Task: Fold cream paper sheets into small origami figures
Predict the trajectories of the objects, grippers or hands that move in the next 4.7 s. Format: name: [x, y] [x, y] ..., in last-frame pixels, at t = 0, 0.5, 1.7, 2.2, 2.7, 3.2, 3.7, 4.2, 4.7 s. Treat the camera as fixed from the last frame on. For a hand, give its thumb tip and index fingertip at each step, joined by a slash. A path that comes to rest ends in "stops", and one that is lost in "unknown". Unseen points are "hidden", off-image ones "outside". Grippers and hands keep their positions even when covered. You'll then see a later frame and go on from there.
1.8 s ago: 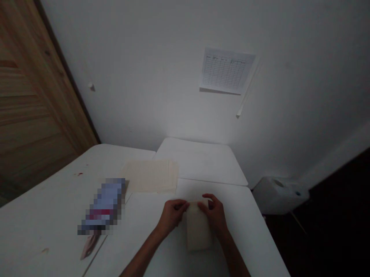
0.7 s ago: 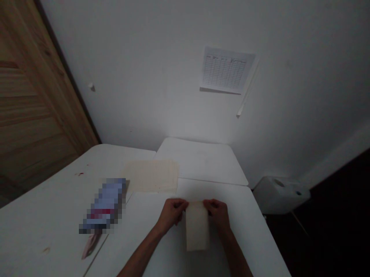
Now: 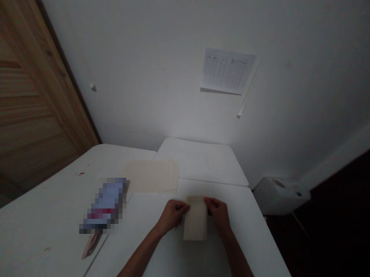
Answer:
folded cream paper sheet: [195, 219] [194, 218] [195, 206] [195, 205] [195, 204] [193, 203] [193, 202] [194, 202] [199, 206]
left hand: [191, 205]/[186, 217] [190, 204]/[185, 216] [190, 203]/[187, 214] [189, 202]/[186, 213] [188, 201]/[185, 211] [186, 199]/[185, 209] [187, 200]/[185, 209] [187, 199]/[185, 210] [190, 216]/[199, 210]
right hand: [205, 198]/[202, 200] [204, 201]/[201, 204] [204, 202]/[201, 205] [203, 204]/[200, 209] [202, 207]/[201, 214] [202, 207]/[200, 216] [202, 208]/[202, 216] [201, 206]/[200, 213] [206, 203]/[208, 198]

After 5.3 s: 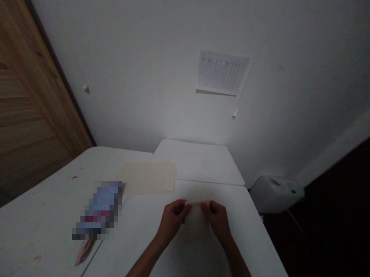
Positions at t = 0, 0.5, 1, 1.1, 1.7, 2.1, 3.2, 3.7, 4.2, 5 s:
folded cream paper sheet: [197, 223] [195, 230] [191, 234] [191, 233] [189, 234] [189, 233] [190, 235] [189, 231] [190, 233] [191, 228]
left hand: [192, 205]/[190, 209] [189, 208]/[188, 210] [189, 209]/[188, 204] [189, 209]/[189, 205] [189, 208]/[190, 210] [188, 208]/[190, 210] [188, 208]/[189, 211] [186, 206]/[187, 210] stops
right hand: [203, 204]/[201, 210] [201, 207]/[202, 199] [199, 210]/[198, 213] [199, 210]/[198, 213] [195, 209]/[197, 212] [195, 209]/[196, 212] [193, 208]/[196, 206] [196, 208]/[201, 205] [200, 207]/[202, 208] [200, 204]/[200, 202]

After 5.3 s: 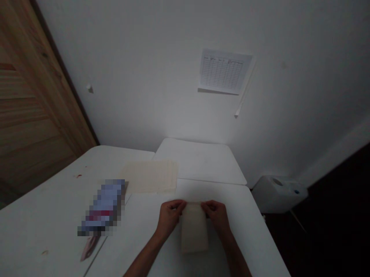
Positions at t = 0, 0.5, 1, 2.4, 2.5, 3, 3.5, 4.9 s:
left hand: [186, 202]/[187, 206] [185, 205]/[185, 210] [186, 209]/[191, 213] [190, 220]/[198, 214] [193, 220]/[199, 215] [194, 222]/[200, 214] [188, 236]/[189, 209] [194, 223]/[200, 213]
right hand: [202, 203]/[201, 207] [202, 206]/[202, 209] [203, 209]/[199, 207] [205, 253]/[201, 206] [205, 255]/[201, 207] [203, 251]/[200, 207] [205, 254]/[202, 207] [209, 247]/[202, 234]

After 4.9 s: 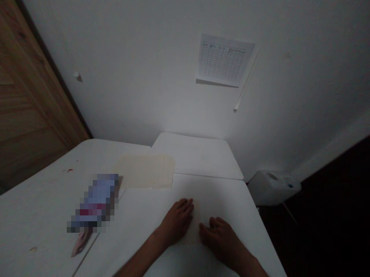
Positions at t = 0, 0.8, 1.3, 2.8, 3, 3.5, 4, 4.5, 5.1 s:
folded cream paper sheet: [194, 221] [193, 221] [189, 221] [187, 220] [187, 220] [195, 208] [200, 208] [196, 210] [194, 211]
left hand: [189, 217]/[195, 208] [193, 230]/[196, 207] [187, 234]/[186, 204] [181, 207]/[183, 200] [181, 203]/[182, 204] [192, 203]/[196, 206] [180, 229]/[193, 221] [174, 229]/[191, 216] [170, 226]/[180, 222]
right hand: [205, 240]/[197, 229] [201, 218]/[194, 207] [198, 227]/[195, 205] [194, 223]/[191, 197] [194, 220]/[191, 197] [201, 200]/[201, 195] [212, 214]/[221, 199] [212, 220]/[205, 207] [204, 224]/[198, 223]

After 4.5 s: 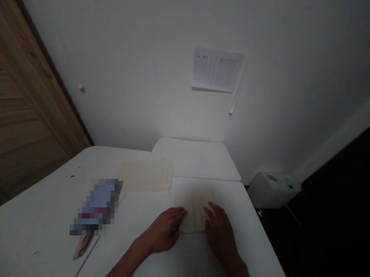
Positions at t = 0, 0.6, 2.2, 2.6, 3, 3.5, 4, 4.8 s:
left hand: [173, 232]/[189, 217] [169, 229]/[179, 224] [173, 223]/[179, 221] [173, 223]/[189, 216] [176, 219]/[183, 217] [187, 205]/[188, 208] [187, 207]/[189, 206] [191, 224]/[195, 209]
right hand: [210, 222]/[204, 209] [202, 226]/[197, 225] [199, 230]/[195, 213] [197, 231]/[193, 211] [198, 232]/[193, 212] [199, 232]/[196, 209] stops

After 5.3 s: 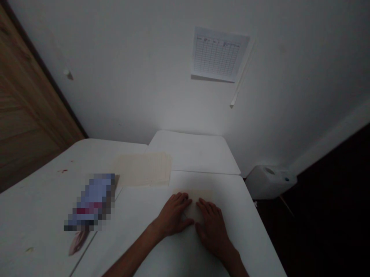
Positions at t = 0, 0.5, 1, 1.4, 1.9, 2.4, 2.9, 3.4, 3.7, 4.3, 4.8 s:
left hand: [193, 225]/[194, 203] [190, 214]/[195, 201] [190, 213]/[194, 201] [191, 213]/[193, 201] [189, 214]/[193, 201] [189, 208]/[191, 197] [188, 199]/[189, 199] [188, 199]/[189, 201] [188, 199]/[189, 201] [188, 203]/[192, 206] [191, 216]/[193, 205]
right hand: [200, 224]/[197, 204] [199, 223]/[197, 205] [199, 223]/[197, 205] [198, 223]/[196, 207] [199, 232]/[190, 224] [199, 233]/[191, 227] stops

